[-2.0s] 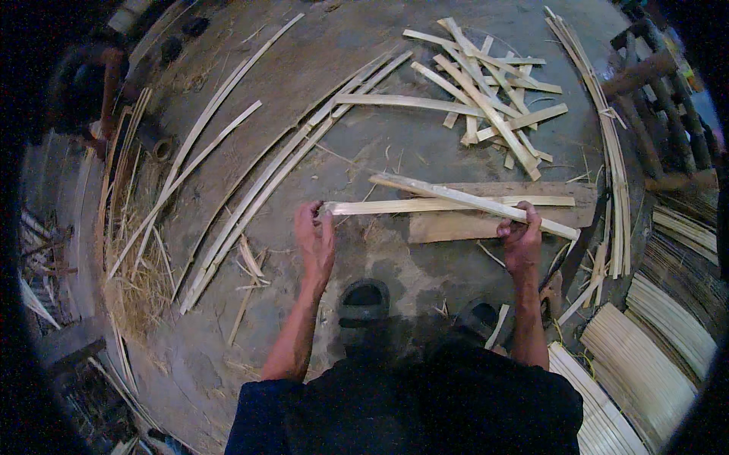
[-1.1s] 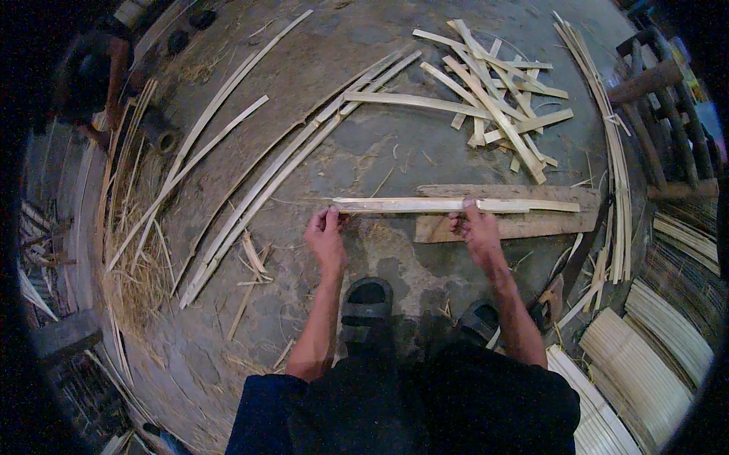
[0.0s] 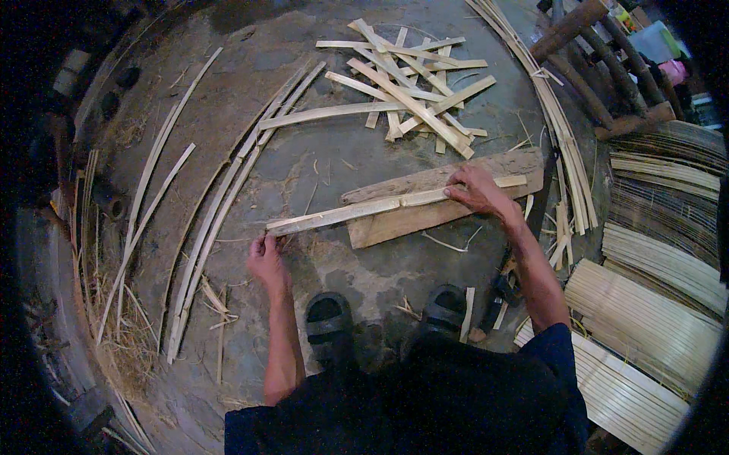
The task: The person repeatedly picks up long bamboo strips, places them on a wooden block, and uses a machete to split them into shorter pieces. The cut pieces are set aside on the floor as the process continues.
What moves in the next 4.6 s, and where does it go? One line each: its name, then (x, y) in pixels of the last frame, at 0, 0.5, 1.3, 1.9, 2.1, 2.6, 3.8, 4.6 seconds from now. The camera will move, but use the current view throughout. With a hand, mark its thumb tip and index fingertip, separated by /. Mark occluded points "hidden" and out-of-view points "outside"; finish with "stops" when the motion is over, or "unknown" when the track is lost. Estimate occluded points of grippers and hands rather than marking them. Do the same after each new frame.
short bamboo strip with a node: (359, 212) (389, 212) (351, 203) (342, 196) (339, 194) (351, 183) (341, 183) (420, 105)
medium flat bamboo strip: (399, 198) (429, 195) (422, 184) (423, 143) (419, 150) (430, 143) (423, 130) (372, 61)
hand saw with wooden handle: (535, 218) (535, 218) (535, 218) (521, 261) (545, 270) (471, 192) (478, 228) (553, 203)
left hand: (268, 236)/(267, 231) (320, 232)/(307, 215) (420, 199)/(411, 187) (423, 166)/(409, 160) (428, 169)/(414, 160) (427, 167)/(414, 158) (413, 161)/(402, 149) (452, 88)/(457, 60)
right hand: (449, 191)/(452, 185) (454, 193)/(461, 183) (512, 215)/(511, 204) (509, 288)/(518, 281) (534, 299)/(537, 295) (491, 271)/(501, 241) (505, 323)/(514, 294) (555, 248)/(565, 233)

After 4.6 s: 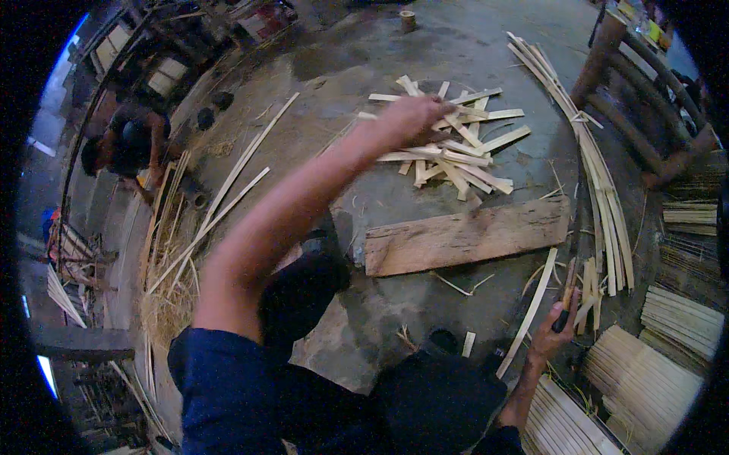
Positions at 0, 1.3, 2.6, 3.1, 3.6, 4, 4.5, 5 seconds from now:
short bamboo strip with a node: (419, 154) (407, 124) (416, 245) (433, 222) (544, 143) (343, 169) (381, 215) (355, 194)
medium flat bamboo strip: (393, 116) (426, 131) stops
long pale bamboo strip: hidden (262, 198) (361, 262) (246, 166) (333, 198) (381, 252) (394, 257) (406, 248)
hand saw with wooden handle: (572, 256) hidden (279, 261) stops
left hand: (446, 138)/(454, 111) (247, 219)/(248, 221) (336, 260)/(332, 261) (247, 158)/(252, 158) (301, 196)/(309, 191) (342, 253)/(350, 249) (281, 265)/(295, 259) (283, 251)/(278, 250)
right hand: (560, 303)/(577, 289) (541, 123)/(556, 121) (518, 231)/(521, 230) (537, 247)/(535, 242) (560, 250)/(567, 229) (422, 233)/(438, 211) (481, 248)/(490, 236) (475, 233)/(474, 216)

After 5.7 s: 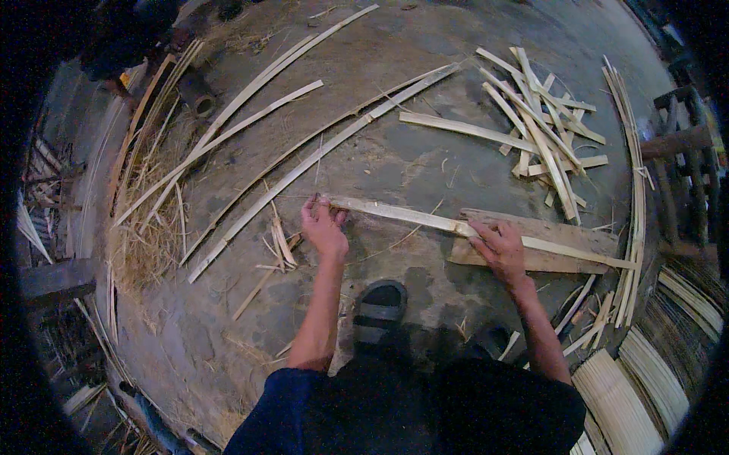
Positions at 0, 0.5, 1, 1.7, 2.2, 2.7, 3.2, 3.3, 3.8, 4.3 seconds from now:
short bamboo strip with a node: (399, 214) (415, 219) (433, 223) (402, 213) (446, 221) (463, 216) (439, 207) (447, 204) (466, 209) (461, 207)
long pale bamboo strip: (478, 232) (489, 236) (514, 237) (528, 194) (565, 163) (549, 184) (545, 180) (551, 185) stops
hand saw with wooden handle: (569, 307) (569, 307) (569, 307) (569, 307) (613, 300) (635, 333) (611, 274) (603, 267) (601, 251) (596, 257)
left hand: (324, 200)/(318, 195) (320, 202)/(312, 199) (379, 200)/(351, 178) (462, 211)/(456, 203) (495, 189)/(486, 180) (519, 204)/(510, 194) (496, 194)/(488, 186) (503, 198)/(495, 191) (520, 202)/(511, 193) (514, 200)/(509, 189)
right hand: (476, 242)/(477, 223) (502, 237)/(504, 229) (497, 237)/(506, 232) (574, 251)/(580, 240) (547, 329)/(561, 325) (578, 365)/(577, 364) (547, 322)/(563, 297) (538, 320)/(557, 296) (541, 305)/(557, 280) (540, 311)/(561, 287)

